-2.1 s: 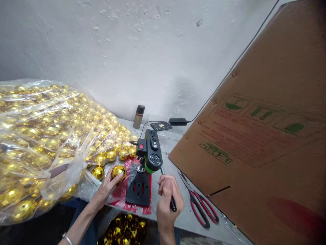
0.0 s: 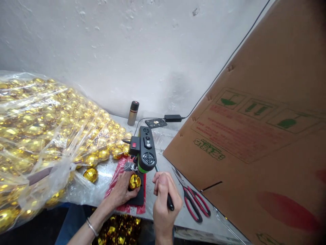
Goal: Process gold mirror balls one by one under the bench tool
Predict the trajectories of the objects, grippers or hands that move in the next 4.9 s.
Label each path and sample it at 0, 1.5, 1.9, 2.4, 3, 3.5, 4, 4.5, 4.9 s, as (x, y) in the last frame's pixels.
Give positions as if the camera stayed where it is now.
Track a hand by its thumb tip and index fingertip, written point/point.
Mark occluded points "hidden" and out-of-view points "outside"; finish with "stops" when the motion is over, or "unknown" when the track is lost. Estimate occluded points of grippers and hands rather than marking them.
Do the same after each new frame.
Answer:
gold mirror ball: (134, 182) (135, 181) (136, 182) (136, 182) (127, 210) hidden hidden hidden hidden
gold mirror ball: (91, 176) (91, 176) (91, 176) (91, 176) (91, 176) (99, 172) (128, 180) (131, 181) (128, 179)
drill press lever with black grip: (167, 196) (158, 204) (158, 205) (150, 203) (163, 199) (162, 200) (165, 198) (164, 199) (165, 196)
left hand: (136, 187)/(137, 174) (136, 189)/(137, 176) (136, 189)/(137, 176) (137, 189)/(137, 175) (115, 187)/(113, 172) (105, 174)/(104, 165) (130, 184)/(128, 172) (133, 186)/(133, 174) (130, 184)/(130, 171)
right hand: (162, 176)/(153, 191) (157, 193)/(147, 200) (156, 192)/(146, 200) (150, 196)/(142, 200) (159, 180)/(152, 196) (158, 182)/(150, 197) (160, 179)/(152, 193) (159, 180)/(149, 191) (161, 177)/(152, 190)

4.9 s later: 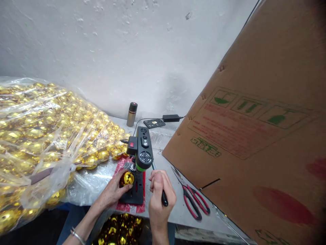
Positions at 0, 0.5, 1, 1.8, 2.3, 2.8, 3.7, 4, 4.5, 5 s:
gold mirror ball: (127, 179) (131, 178) (134, 181) (135, 182) (135, 181) (135, 182) (135, 183) (132, 188) hidden hidden
gold mirror ball: (91, 162) (91, 162) (91, 162) (91, 162) (91, 162) (91, 162) (91, 162) (91, 162) (91, 163) (104, 172)
drill press lever with black grip: (162, 193) (163, 192) (163, 194) (157, 202) (157, 203) (157, 203) (150, 199) (165, 189) (159, 197) (160, 196)
left hand: (130, 184)/(129, 172) (132, 184)/(131, 172) (136, 187)/(135, 174) (136, 189)/(135, 177) (137, 189)/(136, 178) (137, 190)/(136, 177) (138, 191)/(137, 177) (137, 203)/(135, 181) (97, 164)/(96, 158) (106, 164)/(108, 168)
right hand: (157, 174)/(150, 187) (158, 175)/(150, 186) (158, 174)/(151, 191) (154, 191)/(145, 197) (153, 192)/(146, 200) (153, 192)/(146, 200) (148, 192)/(143, 199) (158, 174)/(150, 189) (156, 182)/(148, 197) (155, 180)/(149, 195)

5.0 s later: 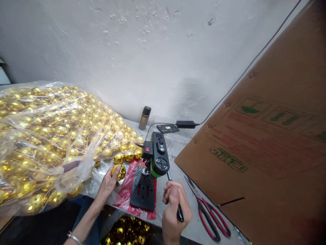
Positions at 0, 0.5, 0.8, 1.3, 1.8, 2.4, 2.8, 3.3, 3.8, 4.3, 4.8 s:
gold mirror ball: (118, 172) (140, 182) (143, 182) (146, 185) (145, 185) (146, 186) (146, 186) (146, 186) (146, 186) (146, 186) (134, 222)
drill press lever with black grip: (177, 205) (176, 206) (176, 207) (179, 205) (172, 211) (172, 212) (171, 212) (171, 212) (171, 212) (169, 211) (177, 205)
left hand: (120, 164)/(121, 168) (143, 186)/(139, 174) (143, 188)/(141, 175) (147, 189)/(145, 178) (147, 192)/(146, 179) (147, 192)/(146, 180) (146, 192)/(146, 180) (146, 192)/(146, 180) (147, 192)/(146, 180) (148, 192)/(146, 179) (120, 175)/(119, 169)
right hand: (172, 187)/(165, 202) (172, 188)/(163, 199) (172, 191)/(163, 199) (173, 187)/(164, 196) (169, 198)/(159, 205) (167, 198)/(158, 204) (168, 199)/(158, 203) (168, 199)/(159, 205) (169, 200)/(158, 207) (169, 198)/(158, 204) (173, 188)/(164, 203)

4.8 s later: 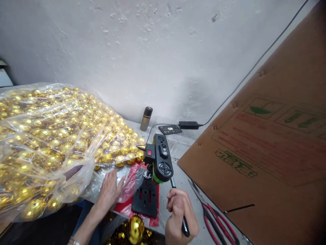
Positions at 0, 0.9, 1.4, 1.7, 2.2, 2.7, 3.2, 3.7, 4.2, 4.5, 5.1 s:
gold mirror ball: (120, 161) (135, 182) (145, 189) (146, 191) (148, 190) (148, 191) (148, 191) (148, 191) (148, 192) (148, 191) (129, 229)
drill press lever with black grip: (182, 216) (186, 215) (184, 216) (184, 216) (177, 222) (177, 223) (177, 223) (176, 223) (168, 222) (167, 219) (181, 217)
left hand: (121, 178)/(120, 172) (138, 177)/(137, 180) (149, 194)/(144, 180) (148, 197)/(146, 182) (148, 199)/(148, 184) (149, 199)/(148, 185) (147, 199)/(147, 184) (148, 200)/(148, 185) (149, 200)/(148, 185) (149, 199)/(149, 184) (127, 167)/(132, 158)
right hand: (177, 197)/(168, 213) (180, 192)/(167, 204) (178, 194)/(168, 207) (179, 195)/(168, 206) (172, 206)/(162, 213) (172, 206)/(162, 213) (172, 206)/(162, 212) (172, 207)/(162, 213) (168, 209)/(158, 214) (166, 208)/(157, 213) (175, 199)/(166, 210)

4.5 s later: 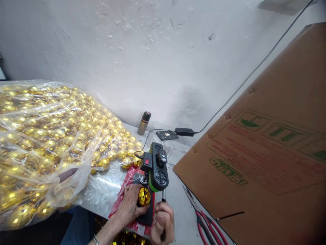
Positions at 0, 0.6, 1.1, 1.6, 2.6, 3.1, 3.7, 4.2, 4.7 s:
gold mirror ball: (144, 197) (122, 236) hidden hidden hidden hidden hidden hidden hidden
gold mirror ball: (127, 163) (127, 163) (126, 167) (137, 192) (143, 196) stops
drill press lever with black grip: (163, 225) (178, 224) (180, 223) (185, 222) (178, 226) (173, 229) (171, 230) (167, 228) (175, 228)
left hand: (145, 204)/(145, 189) (123, 171)/(129, 162) (132, 168)/(128, 164) (145, 194)/(138, 186) (145, 203)/(142, 188) stops
right hand: (163, 215)/(154, 219) (172, 205)/(163, 217) (176, 202)/(166, 218) (180, 198)/(169, 214) (174, 207)/(165, 219) (169, 214)/(158, 219) (168, 214)/(157, 219) (165, 215)/(155, 219) (172, 208)/(162, 217)

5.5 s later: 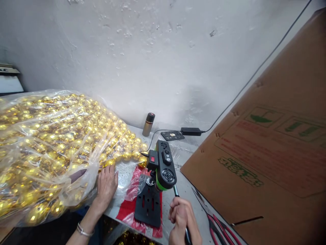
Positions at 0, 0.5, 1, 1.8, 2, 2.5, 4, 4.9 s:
gold mirror ball: (110, 165) (118, 169) (144, 191) (150, 198) (150, 199) (150, 199) (151, 198) hidden
drill press lever with black grip: (185, 227) (183, 226) (191, 223) (187, 226) (184, 229) (180, 228) (168, 222) (185, 221)
left hand: (115, 172)/(116, 167) (120, 170)/(119, 161) (147, 191)/(143, 183) (152, 205)/(151, 190) (151, 208)/(150, 194) (151, 209)/(151, 195) (153, 211)/(153, 192) (120, 165)/(121, 157)
right hand: (178, 205)/(170, 220) (178, 205)/(169, 218) (184, 198)/(173, 212) (181, 204)/(172, 217) (179, 208)/(169, 221) (179, 216)/(166, 224) (167, 215)/(160, 222) (181, 202)/(169, 213)

